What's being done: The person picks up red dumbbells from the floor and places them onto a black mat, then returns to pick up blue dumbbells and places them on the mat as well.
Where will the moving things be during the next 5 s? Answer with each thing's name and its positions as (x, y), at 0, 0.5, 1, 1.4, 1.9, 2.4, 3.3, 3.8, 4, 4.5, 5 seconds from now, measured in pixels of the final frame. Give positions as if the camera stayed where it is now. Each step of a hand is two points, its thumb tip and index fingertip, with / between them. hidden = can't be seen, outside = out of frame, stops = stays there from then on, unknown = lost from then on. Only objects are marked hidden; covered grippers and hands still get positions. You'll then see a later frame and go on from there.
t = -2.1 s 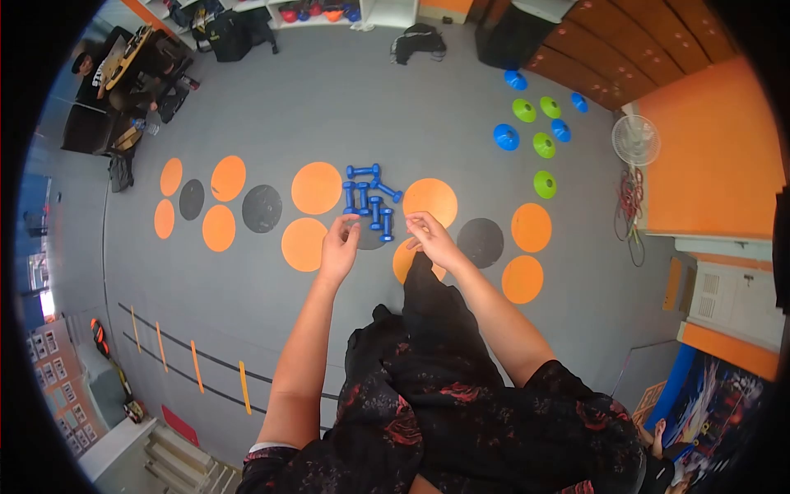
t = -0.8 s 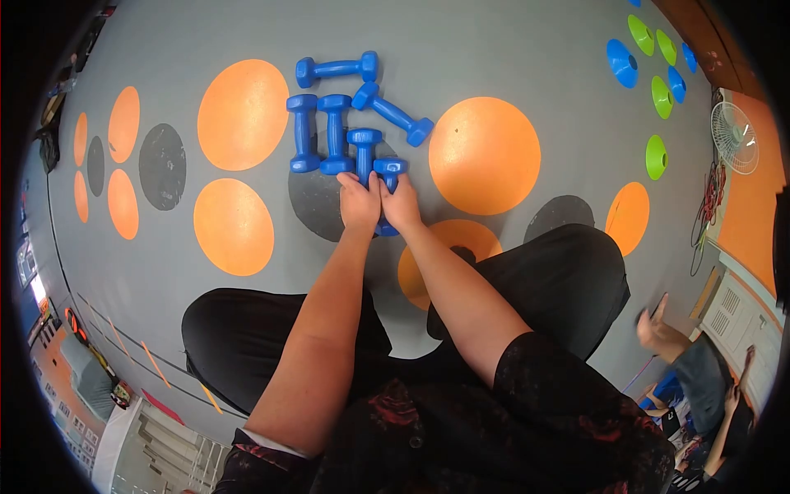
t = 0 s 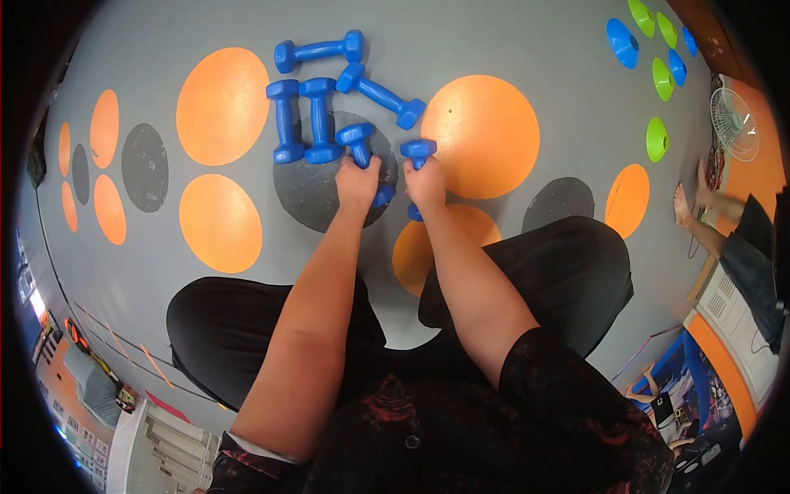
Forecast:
blue dumbbell: (365, 163) (364, 165) (363, 165) (363, 164) (362, 164) (348, 132) (284, 159) (285, 170) (298, 167) stops
blue dumbbell: (418, 179) (421, 179) (421, 179) (420, 179) (421, 179) (407, 129) (397, 132) (362, 161) (363, 163) (346, 158) (342, 159)
left hand: (376, 159)/(358, 163) (371, 142)/(374, 148) (370, 140)/(370, 150) (370, 140)/(372, 151) (369, 142)/(368, 153) (362, 104)/(359, 114) (291, 129)/(292, 144) (289, 147)/(292, 157) (309, 150)/(307, 155) (305, 138)/(308, 139) (301, 144)/(304, 145)
right hand: (409, 159)/(417, 162) (410, 160)/(413, 169) (409, 160)/(415, 166) (412, 159)/(417, 166) (409, 160)/(416, 164) (385, 106)/(393, 111) (358, 101)/(367, 121) (325, 137)/(334, 152) (327, 143)/(335, 154) (312, 132)/(317, 145) (314, 140)/(313, 145)

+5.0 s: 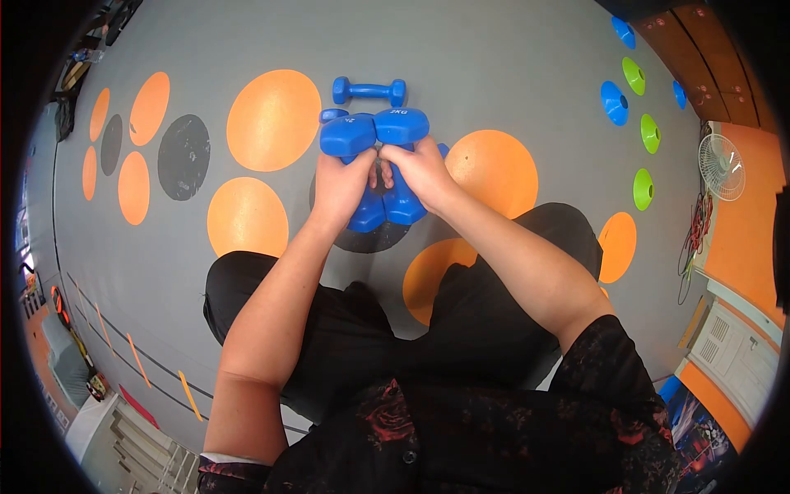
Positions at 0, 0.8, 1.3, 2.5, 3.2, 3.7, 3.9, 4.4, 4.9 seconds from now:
blue dumbbell: (355, 172) (356, 174) (357, 172) (369, 172) (354, 241) hidden hidden hidden hidden
blue dumbbell: (402, 165) (402, 167) (403, 164) (416, 167) (432, 222) hidden hidden hidden hidden
left hand: (371, 150)/(372, 152) (374, 148)/(376, 151) (373, 149)/(374, 151) (387, 151)/(387, 155) (380, 220)/(386, 217) unknown
right hand: (382, 150)/(381, 152) (378, 157)/(384, 158) (382, 150)/(381, 154) (396, 147)/(393, 155) (401, 208)/(404, 218) unknown

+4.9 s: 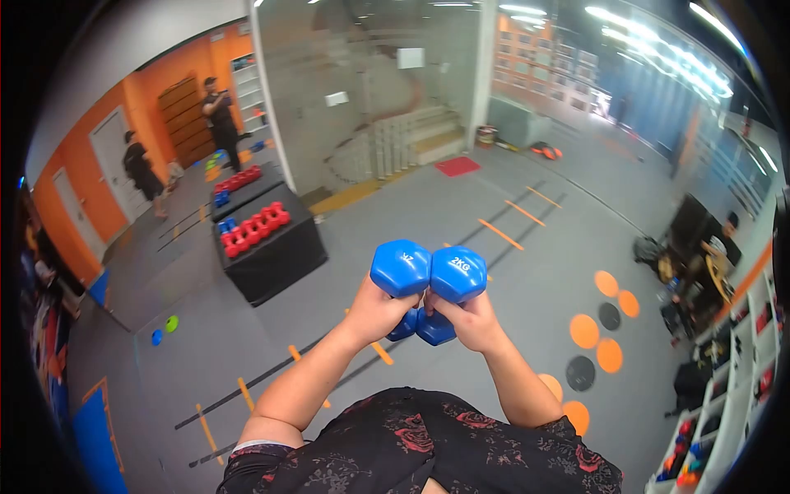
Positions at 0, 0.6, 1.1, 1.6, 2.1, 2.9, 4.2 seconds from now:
blue dumbbell: (401, 287) (285, 197) (250, 174) (227, 174) (227, 182) (239, 220) (239, 219)
blue dumbbell: (448, 293) (312, 191) (267, 167) (240, 168) (241, 176) (249, 217) (249, 218)
left hand: (421, 291)/(419, 282) (296, 193)/(294, 189) (255, 170)/(253, 167) (230, 168)/(230, 167) (229, 177)/(229, 177) (242, 215)/(241, 216) (244, 221)/(239, 220)
right hand: (430, 295)/(429, 292) (302, 191)/(301, 191) (261, 168)/(260, 167) (234, 166)/(232, 166) (234, 173)/(234, 174) (243, 214)/(244, 215) (248, 220)/(249, 213)

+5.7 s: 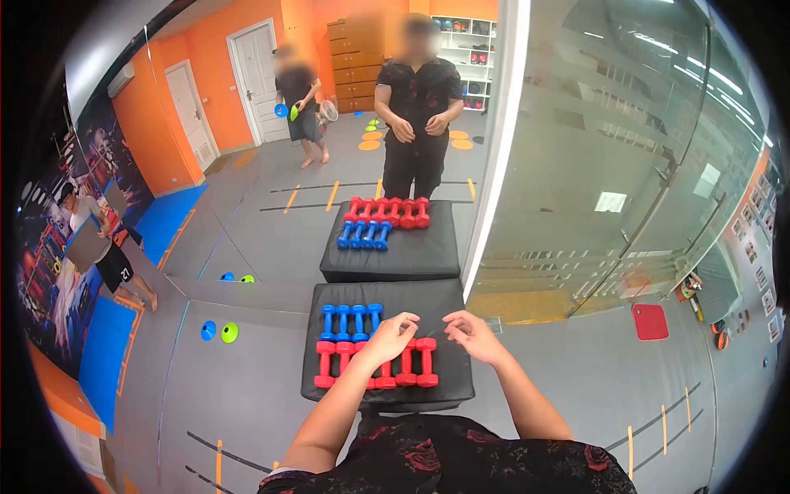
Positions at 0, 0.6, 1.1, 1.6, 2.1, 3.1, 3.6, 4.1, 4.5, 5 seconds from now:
left hand: (415, 327)/(416, 319) (521, 337)/(525, 326) (558, 397)/(567, 392) outside unknown
right hand: (450, 329)/(446, 321) (552, 360)/(559, 346) (570, 439)/(580, 432) outside unknown

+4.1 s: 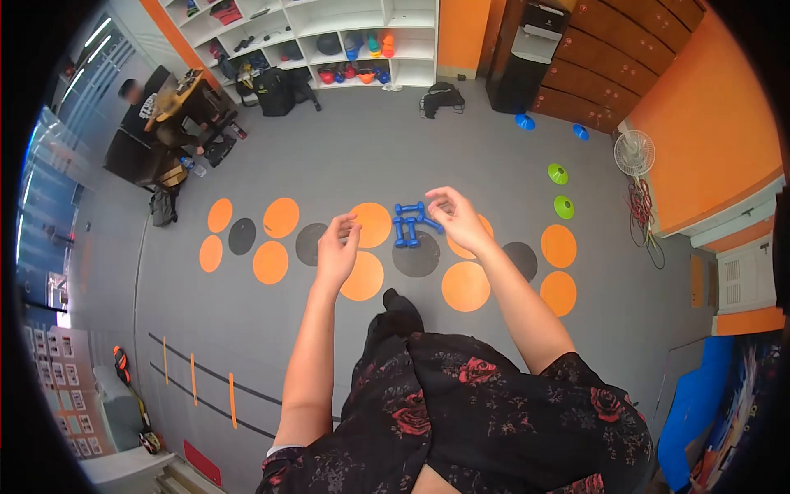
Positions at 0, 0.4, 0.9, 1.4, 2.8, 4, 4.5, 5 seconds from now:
blue dumbbell: (400, 232) (400, 232) (400, 232) (401, 242) (459, 182) outside outside outside
blue dumbbell: (412, 231) (412, 231) (412, 231) (414, 241) (480, 222) outside outside outside
left hand: (355, 227)/(353, 218) (368, 166)/(368, 161) (393, 183)/(392, 185) (402, 237)/(394, 240) (480, 186)/(480, 181) outside outside outside
right hand: (430, 209)/(427, 200) (425, 176)/(428, 167) (418, 192)/(420, 192) (412, 238)/(421, 238) (475, 206)/(482, 220) outside outside outside

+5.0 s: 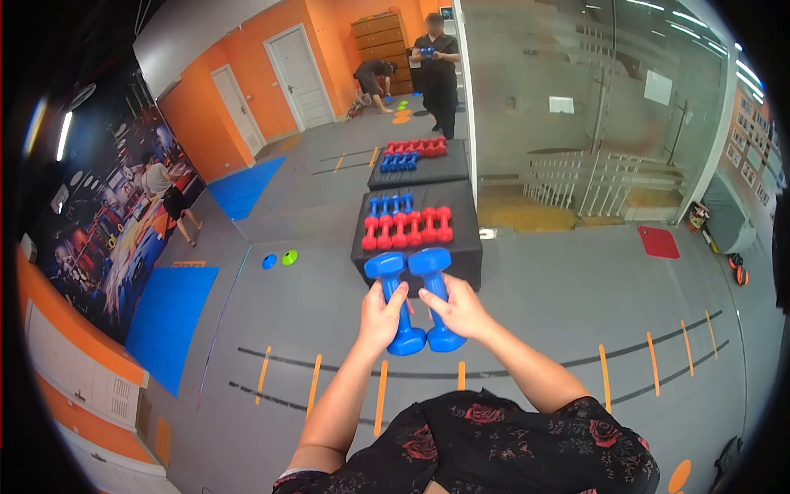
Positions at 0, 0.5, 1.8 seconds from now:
blue dumbbell: (395, 303) (386, 229) (391, 154)
blue dumbbell: (438, 299) (415, 225) (405, 152)
left hand: (405, 284)/(403, 286) (393, 214)/(391, 219) (395, 148)/(395, 151)
right hand: (421, 291)/(425, 292) (403, 219)/(404, 219) (400, 149)/(401, 152)

